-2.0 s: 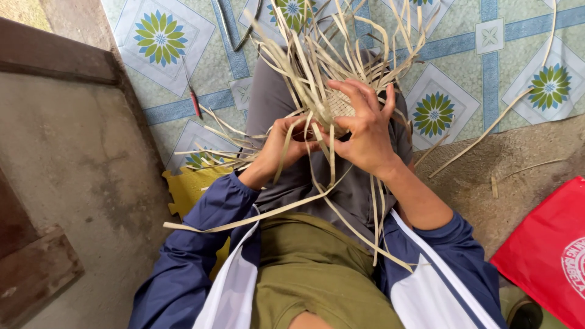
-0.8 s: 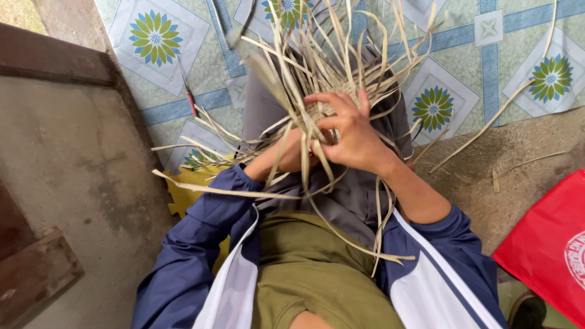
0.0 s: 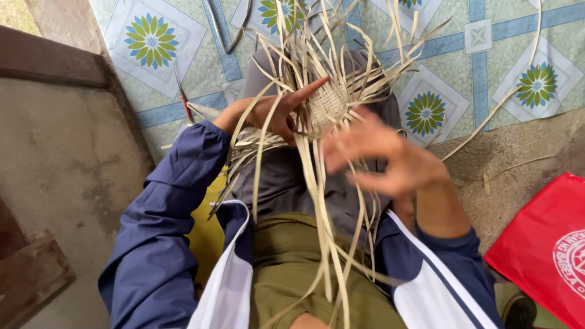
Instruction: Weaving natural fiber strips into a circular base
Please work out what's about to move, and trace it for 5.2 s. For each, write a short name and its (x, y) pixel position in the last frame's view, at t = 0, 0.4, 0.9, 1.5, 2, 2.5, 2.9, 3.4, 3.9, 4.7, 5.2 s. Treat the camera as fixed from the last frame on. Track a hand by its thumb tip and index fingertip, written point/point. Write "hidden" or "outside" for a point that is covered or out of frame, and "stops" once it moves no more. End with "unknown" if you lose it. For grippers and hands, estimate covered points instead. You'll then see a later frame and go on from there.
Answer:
woven fiber base with loose strips: (327, 104) (326, 101) (314, 92) (322, 88) (324, 93) (328, 88) (332, 98) (338, 93) (337, 88) (334, 91) (321, 92)
left hand: (294, 147)/(325, 74) (270, 110)/(310, 94) (273, 107)/(278, 92) (285, 116)/(285, 112) (278, 126)/(297, 116) (330, 116)/(320, 112) (339, 119)/(326, 114) (341, 131)/(345, 112) (339, 107)/(339, 106) (338, 107)/(343, 109) (297, 44)/(301, 49)
right hand: (350, 181)/(333, 172) (326, 141)/(325, 132) (320, 117)/(323, 113) (291, 148)/(286, 141) (368, 131)/(357, 126) (338, 114)/(336, 109) (322, 90)/(327, 88) (346, 134)/(347, 118) (365, 128)/(373, 120) (362, 114)/(340, 101) (343, 105)/(349, 106)

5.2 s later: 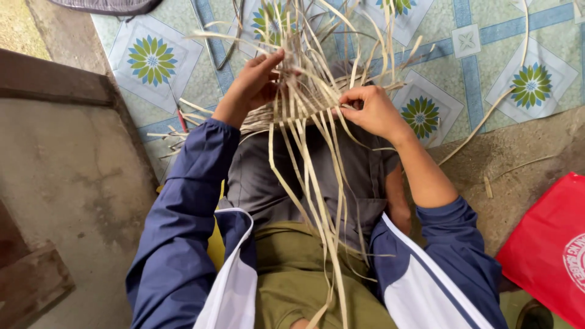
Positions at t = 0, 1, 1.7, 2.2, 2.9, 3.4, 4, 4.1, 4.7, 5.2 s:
woven fiber base with loose strips: (311, 101) (315, 91) (319, 92) (306, 90) (304, 91) (306, 86) stops
left hand: (285, 56)/(290, 61) (303, 88)/(289, 95) (312, 92)/(294, 95) (275, 72)/(278, 75) (246, 108)/(251, 96) (296, 99)/(299, 110) (299, 110)/(316, 115) (303, 106)/(317, 114) (324, 110)/(324, 115) (337, 125)/(335, 124)
right hand: (333, 112)/(339, 113) (333, 92)/(338, 89) (335, 92)/(340, 90) (335, 89)/(339, 87) (336, 108)/(345, 75) (332, 118)/(309, 119) (328, 118)/(328, 117) (325, 123)/(325, 121) (334, 115)/(337, 104) (337, 122)/(338, 119)

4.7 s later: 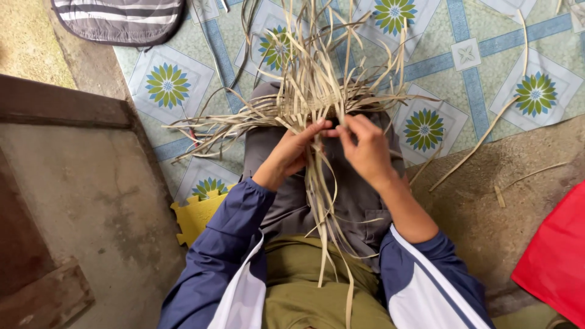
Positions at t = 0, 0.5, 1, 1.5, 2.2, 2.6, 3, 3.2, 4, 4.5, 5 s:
left hand: (327, 123)/(327, 128) (341, 137)/(339, 136) (332, 147)/(330, 146) (295, 131)/(296, 128) (307, 127)/(305, 131) (303, 136)/(302, 137) (300, 136)/(304, 145) (307, 137)/(313, 142) (325, 172)/(330, 160) (313, 127)/(317, 133) (316, 132)/(319, 139)
right hand: (338, 128)/(339, 118) (341, 134)/(342, 131) (330, 126)/(331, 140) (326, 135)/(331, 137) (326, 133)/(329, 135) (328, 132)/(331, 134) (327, 132)/(328, 136) (325, 132)/(325, 138) (309, 142)/(319, 153) (326, 129)/(326, 144) (336, 111)/(333, 121)

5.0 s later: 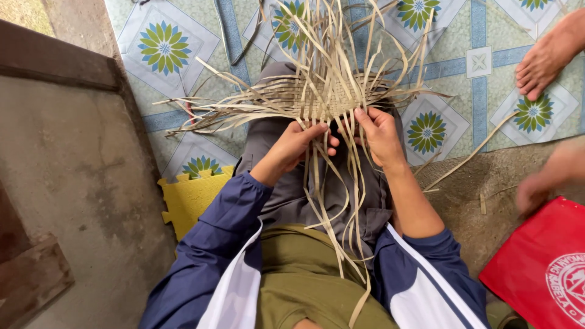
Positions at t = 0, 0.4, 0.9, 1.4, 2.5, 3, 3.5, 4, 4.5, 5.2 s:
left hand: (330, 126)/(331, 133) (333, 131)/(333, 133) (330, 135)/(333, 132) (327, 138)/(332, 134) (313, 125)/(312, 128) (323, 128)/(320, 134) (328, 134)/(331, 135) (332, 133)/(329, 139) (329, 148)/(335, 142) (279, 161)/(276, 151)
right hand: (353, 107)/(348, 116) (342, 116)/(344, 119) (337, 122)/(339, 121) (357, 106)/(350, 113) (335, 119)/(334, 126) (336, 120)/(334, 126) (335, 121)/(336, 130) (334, 126)/(333, 144) (346, 155)/(342, 139) (385, 157)/(379, 147)

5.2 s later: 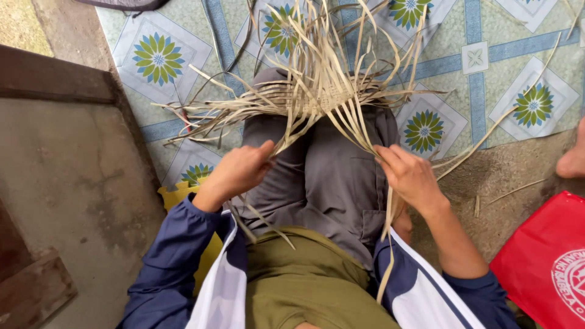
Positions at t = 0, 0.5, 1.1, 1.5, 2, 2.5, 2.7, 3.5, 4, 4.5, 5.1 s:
woven fiber base with loose strips: (322, 94) (320, 96) (319, 97) (306, 142) (309, 136) (317, 132) (318, 131) (319, 129) (322, 130) (319, 131) (310, 131)
left hand: (272, 167)/(269, 157) (251, 194)/(249, 159) (280, 117)/(287, 114) (256, 162)/(273, 153) (282, 142)/(273, 148) (302, 141)/(292, 143) (302, 139)/(290, 143) (313, 140)/(307, 137) (312, 146)/(306, 147) (311, 151)/(301, 146) (307, 153)/(307, 122)
right hand: (377, 159)/(372, 149) (384, 173)/(390, 138) (349, 113)/(357, 105) (332, 157)/(342, 153) (330, 151)/(338, 153) (329, 155)/(336, 152) (348, 142)/(348, 130) (312, 148)/(322, 135) (316, 156)/(324, 156) (313, 158)/(323, 159) (305, 150)/(310, 143)

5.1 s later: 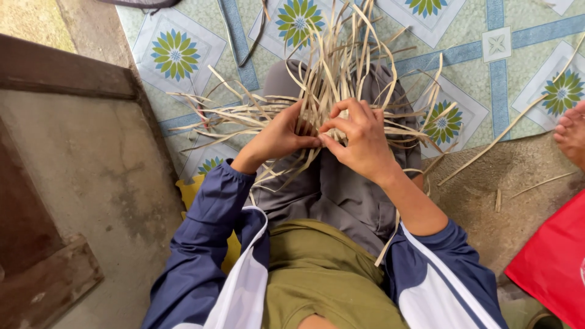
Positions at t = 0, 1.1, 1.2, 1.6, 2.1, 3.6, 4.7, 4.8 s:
left hand: (323, 143)/(323, 111) (310, 128)/(305, 126) (306, 128)/(299, 123) (296, 125)/(292, 121) (303, 118)/(301, 121) (272, 137)/(273, 134) (305, 166)/(299, 162) (310, 166)/(301, 163)
right hand: (321, 140)/(326, 132) (334, 127)/(345, 120) (337, 129)/(350, 120) (331, 137)/(338, 122) (328, 148)/(339, 130) (342, 146)/(348, 145) (335, 150)/(337, 163) (334, 152)/(336, 164)

